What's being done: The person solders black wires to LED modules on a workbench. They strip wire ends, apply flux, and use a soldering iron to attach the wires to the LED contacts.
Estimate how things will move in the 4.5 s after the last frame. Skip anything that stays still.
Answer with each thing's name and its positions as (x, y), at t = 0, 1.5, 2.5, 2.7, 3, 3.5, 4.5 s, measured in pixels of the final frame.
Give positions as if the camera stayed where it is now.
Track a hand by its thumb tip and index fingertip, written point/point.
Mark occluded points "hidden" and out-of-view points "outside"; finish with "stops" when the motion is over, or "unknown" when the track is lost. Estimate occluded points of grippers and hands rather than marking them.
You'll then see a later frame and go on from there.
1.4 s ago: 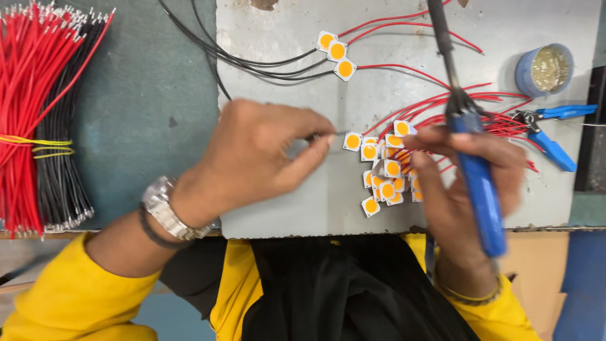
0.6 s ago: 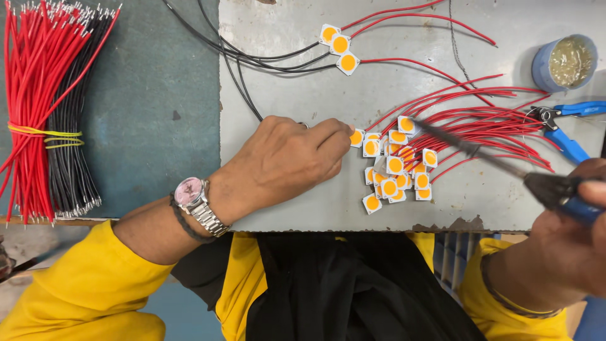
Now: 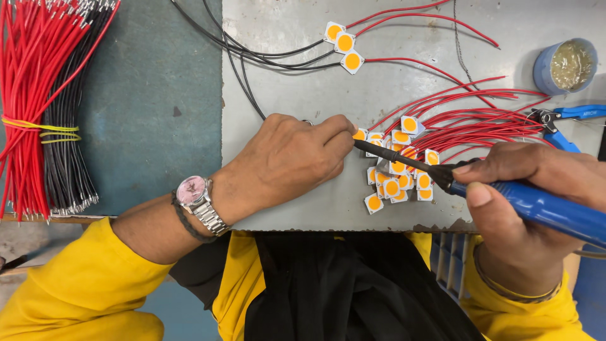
blue-handled soldering iron: (459, 180) (459, 165) (461, 168) (459, 167) (463, 171) (460, 167) (512, 135)
LED module with red lead: (359, 136) (359, 136) (359, 136) (359, 136) (359, 136) (359, 136) (364, 95)
single black wire: (259, 113) (261, 112) (263, 111) (262, 110) (262, 111) (263, 111) (241, 97)
left hand: (338, 152)/(333, 143) (337, 152)/(331, 145) (336, 151)/(329, 148) (334, 150)/(329, 148) (335, 150)/(328, 147) (337, 151)/(330, 147) (335, 132)/(330, 103)
right hand: (472, 179)/(476, 171) (471, 161)/(473, 154) (480, 164)/(478, 150) (476, 165)/(476, 153) (480, 170)/(478, 155) (478, 166)/(478, 153) (543, 192)/(536, 161)

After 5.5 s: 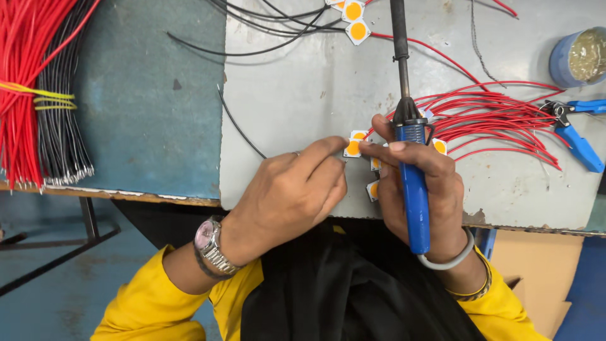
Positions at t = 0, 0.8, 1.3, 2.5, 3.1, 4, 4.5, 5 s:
blue-handled soldering iron: (409, 128) (517, 148) (585, 194) (451, 203) (585, 204) (454, 218) (447, 214) (421, 218)
LED module with red lead: (353, 148) (353, 151) (353, 151) (355, 152) (353, 152) (325, 170) (329, 166) (330, 165)
single black wire: (254, 147) (252, 154) (253, 153) (258, 150) (256, 149) (236, 152) stops
left hand: (339, 174)/(328, 170) (334, 176)/(320, 183) (334, 172)/(326, 171) (338, 177)/(333, 171) (338, 172)/(327, 177) (309, 192)/(301, 189) (313, 186)/(306, 181) (312, 184)/(305, 183)
right hand: (387, 161)/(400, 149) (469, 187)/(509, 177) (587, 212)/(585, 184) (461, 194)/(476, 183) outside (466, 211)/(475, 195) (455, 209)/(481, 199) (415, 216)/(440, 207)

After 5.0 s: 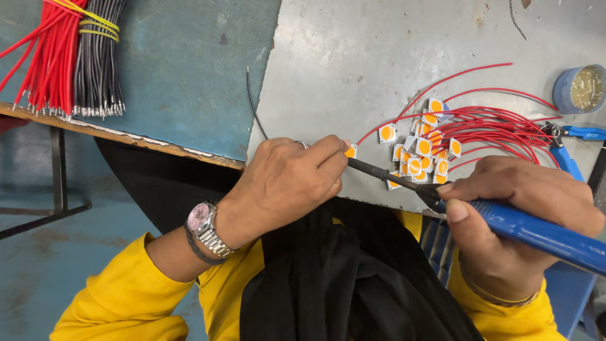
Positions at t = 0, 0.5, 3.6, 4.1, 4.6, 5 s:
single black wire: (260, 127) (256, 128) outside outside hidden hidden
banded bundle of red and black wires: (82, 19) (82, 19) (82, 19) (82, 19) (239, 150) (255, 219)
right hand: (442, 197)/(462, 194) (443, 205)/(457, 199) outside unknown

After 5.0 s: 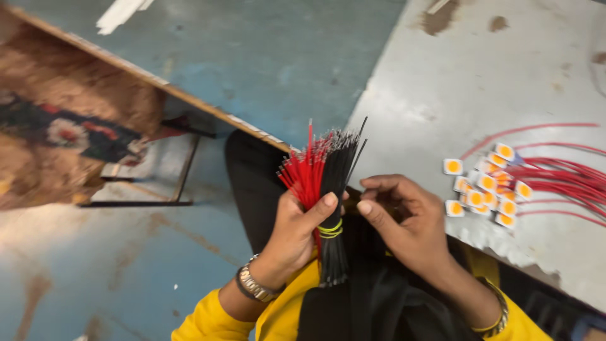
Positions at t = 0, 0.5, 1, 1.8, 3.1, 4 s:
banded bundle of red and black wires: (324, 213) (325, 214) (337, 218) (298, 196) (271, 185) (249, 29)
small bunch of black wires: hidden hidden (362, 172) (354, 161) (379, 167) (443, 188)
left hand: (331, 195)/(334, 183) (318, 186)/(330, 173) (352, 199)/(343, 169) (324, 173)/(313, 150) (311, 170)/(305, 158) (405, 216)/(401, 202)
right hand: (363, 203)/(365, 182) (340, 188)/(348, 162) (355, 182)/(350, 172) (359, 164)/(345, 160) (400, 169)/(386, 160) (434, 205)/(421, 193)

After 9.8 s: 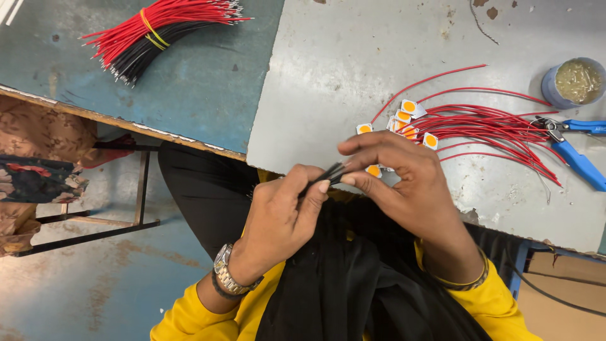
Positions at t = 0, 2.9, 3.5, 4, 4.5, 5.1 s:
small bunch of black wires: (322, 179) (329, 182) (335, 183) (341, 190) (342, 197) (344, 196)
blue-handled wire cutters: (563, 136) hidden (387, 212) stops
left hand: (323, 182)/(320, 177) (342, 183)/(345, 176) (355, 186)/(357, 183) (366, 197)/(370, 192) (367, 198)/(370, 187) (370, 197)/(373, 182)

